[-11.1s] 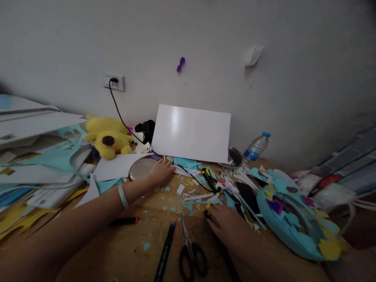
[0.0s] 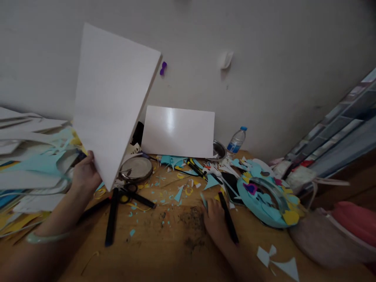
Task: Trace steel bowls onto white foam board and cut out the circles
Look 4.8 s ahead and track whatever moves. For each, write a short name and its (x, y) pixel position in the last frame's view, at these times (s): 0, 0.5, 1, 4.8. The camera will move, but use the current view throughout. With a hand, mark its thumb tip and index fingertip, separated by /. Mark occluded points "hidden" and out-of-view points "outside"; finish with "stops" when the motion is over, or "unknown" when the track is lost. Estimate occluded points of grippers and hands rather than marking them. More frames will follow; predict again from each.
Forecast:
left hand: (91, 151)/(102, 146) (90, 158)/(92, 153) (90, 159)/(92, 153) unknown
right hand: (204, 204)/(203, 201) (182, 201)/(196, 183) (185, 191)/(186, 193) unknown

